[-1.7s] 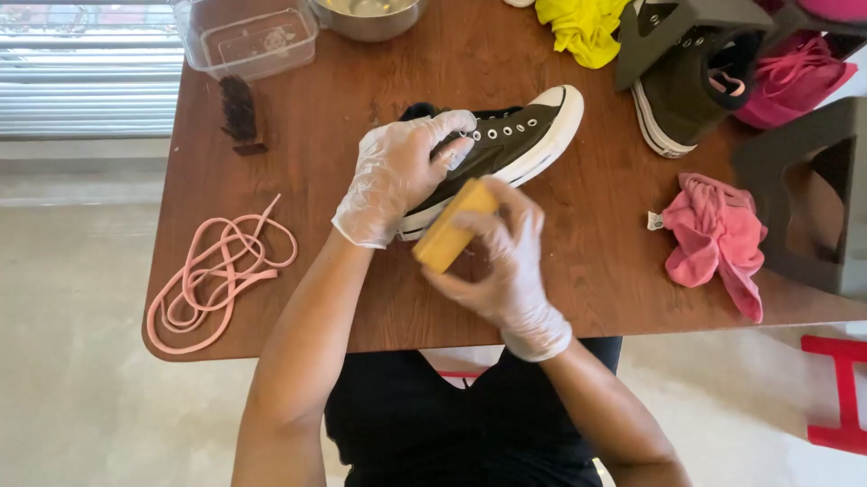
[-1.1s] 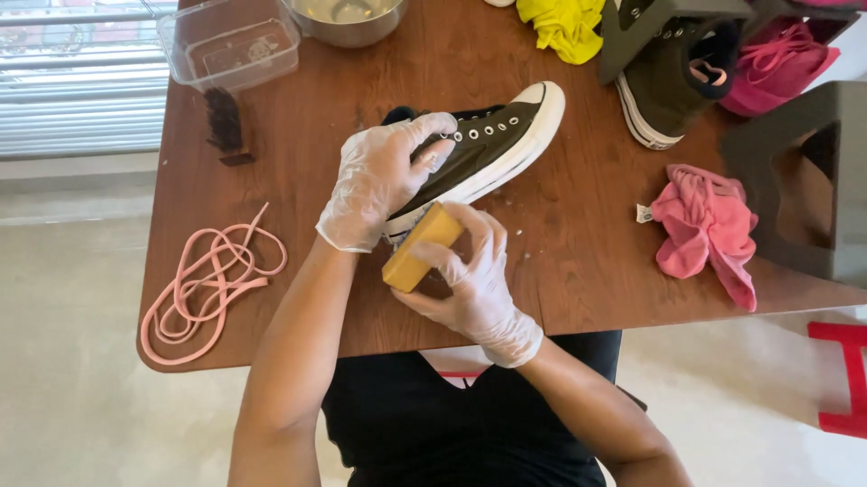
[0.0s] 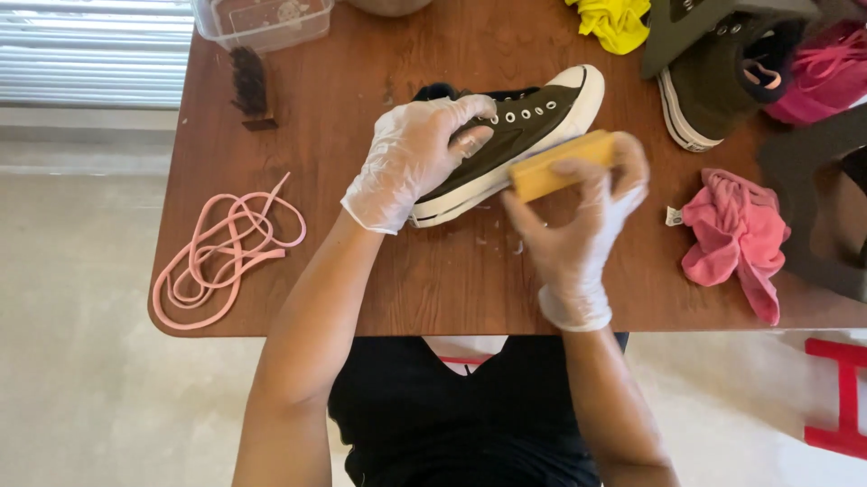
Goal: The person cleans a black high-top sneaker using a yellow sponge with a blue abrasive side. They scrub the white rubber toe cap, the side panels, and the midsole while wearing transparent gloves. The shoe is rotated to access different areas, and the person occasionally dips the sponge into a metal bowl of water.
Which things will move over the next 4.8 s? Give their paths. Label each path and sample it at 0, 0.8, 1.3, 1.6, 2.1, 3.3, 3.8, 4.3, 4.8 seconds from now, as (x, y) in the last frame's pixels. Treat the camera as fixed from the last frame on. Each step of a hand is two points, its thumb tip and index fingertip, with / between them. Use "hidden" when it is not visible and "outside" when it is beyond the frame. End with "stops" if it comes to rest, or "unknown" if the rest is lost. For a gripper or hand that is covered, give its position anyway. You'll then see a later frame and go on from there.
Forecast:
yellow wooden brush with blue bristles: (561, 165) (456, 215) (595, 130) (596, 147) (539, 195) (494, 238) (520, 233) (505, 232) (612, 140)
left hand: (485, 134)/(491, 113) (475, 130)/(484, 105) (485, 133)/(490, 113) (488, 137)/(493, 107) (476, 176)/(503, 100) (505, 187)/(521, 114) stops
right hand: (502, 193)/(559, 170) (421, 246)/(453, 222) (548, 158)/(591, 145) (553, 173)/(597, 162) (495, 230)/(541, 209) (449, 273)/(493, 258) (472, 264)/(519, 256) (459, 267)/(505, 258) (568, 174)/(619, 165)

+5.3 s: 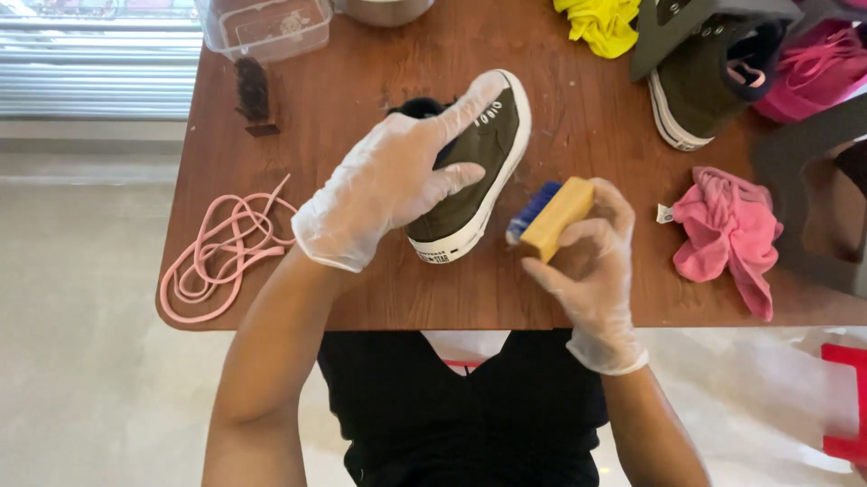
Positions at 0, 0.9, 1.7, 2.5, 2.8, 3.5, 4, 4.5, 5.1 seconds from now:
dark olive high-top sneaker: (471, 157) (493, 153) (489, 163) (485, 145) (484, 140) (440, 155) (473, 162) (470, 143) (471, 112)
yellow wooden brush with blue bristles: (553, 218) (621, 236) (595, 210) (608, 212) (603, 212) (590, 202) (606, 197) (607, 154) (604, 95)
left hand: (478, 172)/(493, 79) (522, 261)/(533, 220) (483, 224)/(470, 211) (495, 190)/(483, 173) (510, 182)/(499, 158) (549, 167)/(532, 144) (472, 208)/(492, 101) (479, 160)/(475, 62) (485, 112)/(457, 33)
right hand: (525, 261)/(560, 247) (582, 272)/(644, 245) (572, 251)/(631, 217) (563, 242)/(628, 239) (560, 244)/(617, 239) (562, 232)/(615, 221) (577, 225)/(627, 213) (585, 185)/(637, 162) (592, 111)/(628, 94)

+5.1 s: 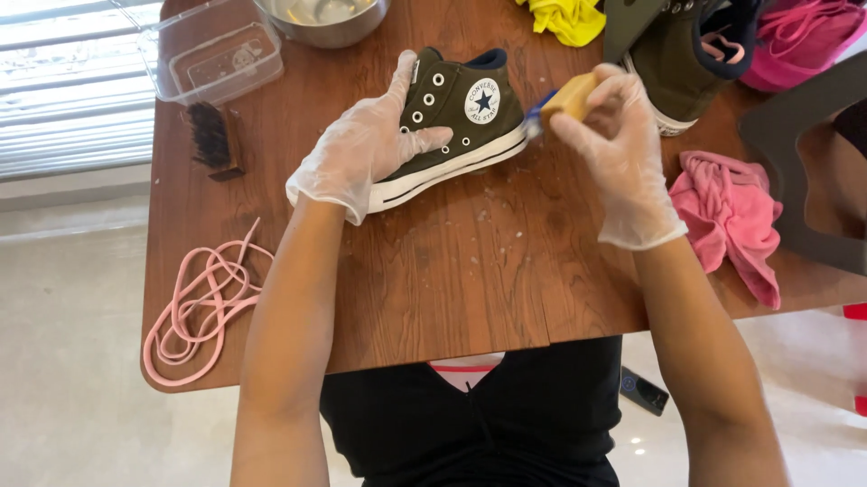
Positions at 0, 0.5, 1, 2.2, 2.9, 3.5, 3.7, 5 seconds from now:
dark olive high-top sneaker: (433, 133) (429, 120) (432, 128) (410, 111) (391, 102) (423, 127) (423, 124) (429, 123)
yellow wooden brush with blue bristles: (566, 103) (547, 111) (560, 100) (541, 79) (530, 83) (565, 80) (560, 88) (554, 88)
left hand: (447, 133)/(407, 52) (440, 117)/(398, 46) (427, 136)/(410, 54) (407, 135)/(409, 50) (390, 209)/(367, 87) (392, 194)/(381, 119) (390, 196)/(378, 119) (398, 200)/(385, 128)
right hand: (556, 122)/(592, 99) (544, 144)/(571, 108) (544, 136)/(578, 100) (518, 118)/(554, 80) (504, 121)/(551, 84) (530, 113)/(591, 80) (521, 134)/(585, 91) (520, 131)/(577, 101)

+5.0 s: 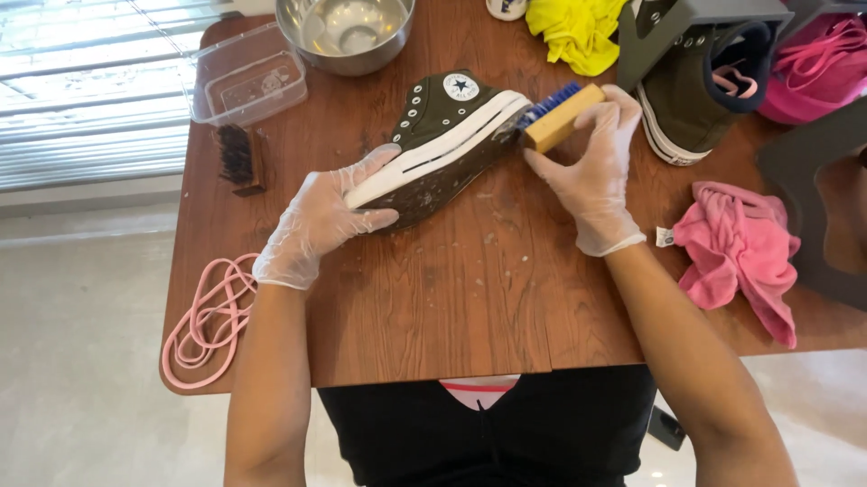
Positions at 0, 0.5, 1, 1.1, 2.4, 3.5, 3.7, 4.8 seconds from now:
yellow wooden brush with blue bristles: (561, 116) (523, 148) (523, 147) (509, 161) (464, 189) (486, 184) (440, 222) (404, 244)
left hand: (403, 221)/(394, 152) (401, 221)/(392, 150) (401, 222)/(390, 151) (401, 223)/(391, 151) (426, 240)/(408, 149) (400, 185)/(417, 146) (397, 182)/(417, 144) (413, 186)/(423, 155)
right hand: (527, 156)/(584, 129) (505, 196)/(550, 156) (506, 189)/(545, 161) (503, 198)/(543, 164) (441, 241)/(500, 214) (441, 230)/(498, 222) (413, 270)/(468, 253) (380, 288)/(429, 273)

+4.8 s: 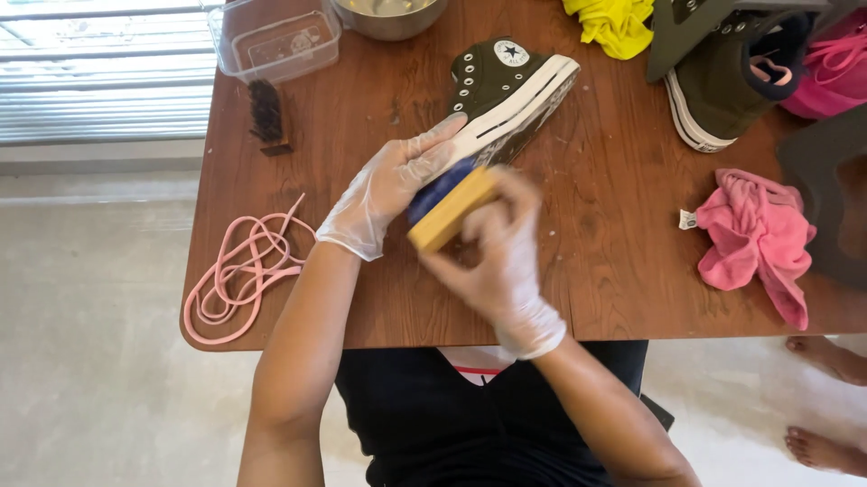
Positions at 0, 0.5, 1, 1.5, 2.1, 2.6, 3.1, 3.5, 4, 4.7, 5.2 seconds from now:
dark olive high-top sneaker: (494, 112) (496, 114) (495, 122) (489, 124) (487, 81) (484, 91) (457, 136) (487, 123) (506, 121) stops
yellow wooden brush with blue bristles: (450, 207) (464, 201) (522, 173) (600, 47) (254, 18) (277, 35) outside outside (548, 163) (542, 159) (546, 147)
left hand: (466, 149)/(473, 120) (468, 150)/(474, 122) (461, 149)/(470, 121) (453, 150)/(470, 124) (439, 155)/(456, 157) (439, 162)/(440, 190) (450, 143)/(462, 118) (460, 147)/(477, 117) (461, 152)/(475, 121) stops
right hand: (420, 251)/(475, 237) (437, 244)/(491, 235) (496, 213)/(542, 200) (575, 88)/(631, 49) (250, 53)/outside (268, 59)/(295, 5) outside outside (578, 184)/(567, 145) (509, 200)/(567, 177) (522, 194)/(574, 168)

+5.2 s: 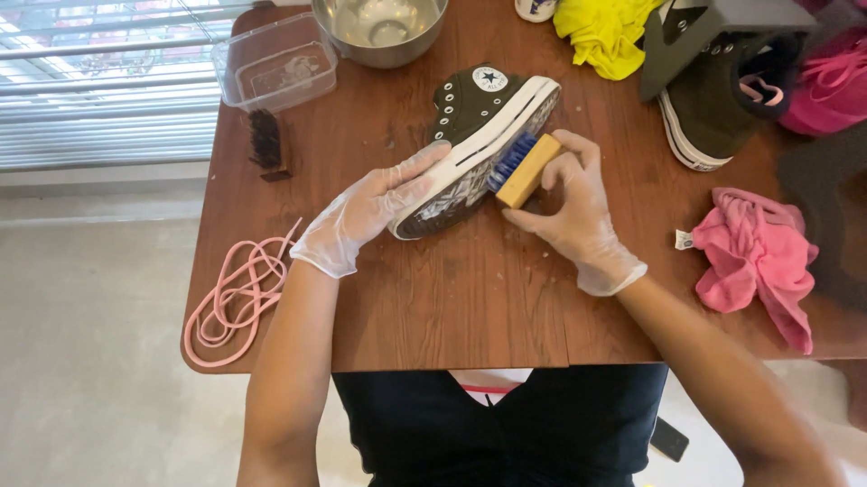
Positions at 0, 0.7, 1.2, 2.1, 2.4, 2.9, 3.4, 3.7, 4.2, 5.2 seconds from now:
yellow wooden brush with blue bristles: (524, 169) (462, 220) (516, 192) (487, 220) (471, 232) (490, 223) (487, 221) (486, 236) (534, 192) (520, 189)
left hand: (437, 180)/(452, 145) (444, 184)/(457, 150) (454, 185)/(462, 151) (465, 189)/(469, 152) (464, 189)/(467, 151) (462, 190)/(466, 152) (456, 188)/(469, 151) (462, 192)/(465, 150) (454, 187)/(462, 147) (444, 183)/(452, 147)
right hand: (502, 214)/(551, 189) (436, 273)/(493, 243) (473, 229)/(540, 222) (450, 260)/(518, 260) (437, 269)/(498, 277) (458, 258)/(524, 267) (460, 256)/(503, 267) (455, 278)/(514, 264) (502, 231)/(558, 211) (509, 242)/(551, 206)

